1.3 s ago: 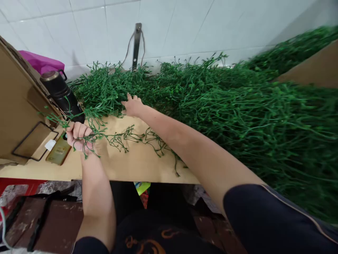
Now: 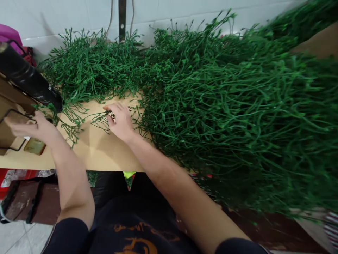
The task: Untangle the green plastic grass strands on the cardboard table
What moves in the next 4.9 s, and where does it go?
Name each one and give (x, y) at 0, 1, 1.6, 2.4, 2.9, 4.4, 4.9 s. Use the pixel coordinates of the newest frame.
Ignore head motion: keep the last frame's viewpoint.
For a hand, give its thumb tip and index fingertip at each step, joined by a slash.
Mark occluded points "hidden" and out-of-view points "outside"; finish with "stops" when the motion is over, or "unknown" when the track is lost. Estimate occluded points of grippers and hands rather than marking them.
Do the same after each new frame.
green plastic grass sprig: (102, 119) (100, 117) (102, 117) (95, 113) (103, 112) (108, 116) (114, 114)
right hand: (108, 116)/(102, 110) (102, 121)/(105, 118) (104, 121)/(104, 126) (113, 139)/(114, 145) unknown

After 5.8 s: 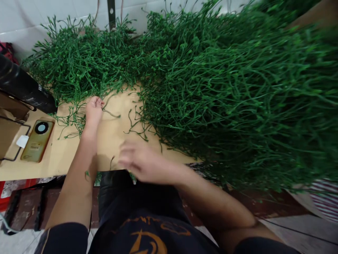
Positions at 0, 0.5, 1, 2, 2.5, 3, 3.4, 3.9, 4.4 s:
green plastic grass sprig: (103, 108) (106, 108) (105, 110) (105, 102) (113, 104) (114, 106) (105, 103) (112, 104) (113, 103)
left hand: (99, 99)/(101, 103) (105, 101)/(107, 104) (106, 101)/(106, 105) (105, 102)/(106, 106) (112, 111)/(113, 104) (116, 103)/(110, 106) (104, 104)/(103, 105) (112, 107)/(110, 107) (115, 110)/(111, 109)
right hand: (121, 160)/(129, 166) (172, 103)/(165, 102) (110, 113)/(109, 115) (183, 93)/(178, 105) (118, 111)/(117, 117) (118, 113)/(120, 119) (105, 138)/(114, 145) (155, 112)/(154, 123) (266, 73)/(257, 71)

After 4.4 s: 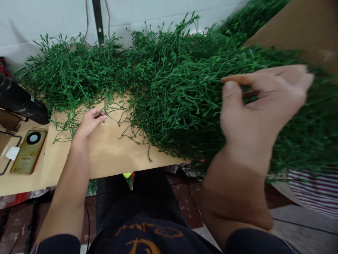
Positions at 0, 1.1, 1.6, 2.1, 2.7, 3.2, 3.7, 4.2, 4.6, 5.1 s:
green plastic grass sprig: (105, 111) (110, 116) (96, 113) (104, 116) (105, 116) (107, 117) (96, 115) (100, 115) (98, 113) (88, 111)
left hand: (107, 117)/(103, 116) (108, 112)/(106, 118) (93, 107)/(90, 114) (104, 111)/(99, 117) (102, 110)/(100, 115) (102, 111)/(101, 116) (94, 107)/(94, 113) (99, 106)/(98, 114) (99, 106)/(97, 113) (86, 101)/(86, 110)
right hand: (224, 85)/(219, 82) (116, 114)/(116, 117) (100, 145)/(106, 150) (174, 83)/(168, 71) (111, 115)/(112, 122) (116, 116)/(116, 123) (122, 142)/(128, 151) (139, 105)/(137, 94) (99, 116)/(100, 120) (96, 140)/(99, 143)

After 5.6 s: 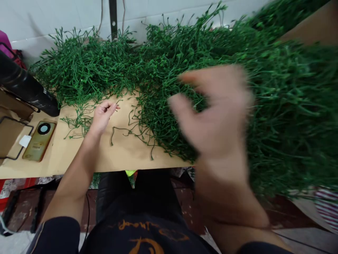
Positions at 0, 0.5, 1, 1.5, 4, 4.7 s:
green plastic grass sprig: (112, 107) (107, 111) (123, 105) (126, 80) (105, 118) (98, 117)
left hand: (117, 102)/(115, 109) (107, 100)/(107, 105) (115, 113)/(114, 104) (94, 106)/(91, 99) (108, 105)/(100, 107) (96, 101)/(92, 107)

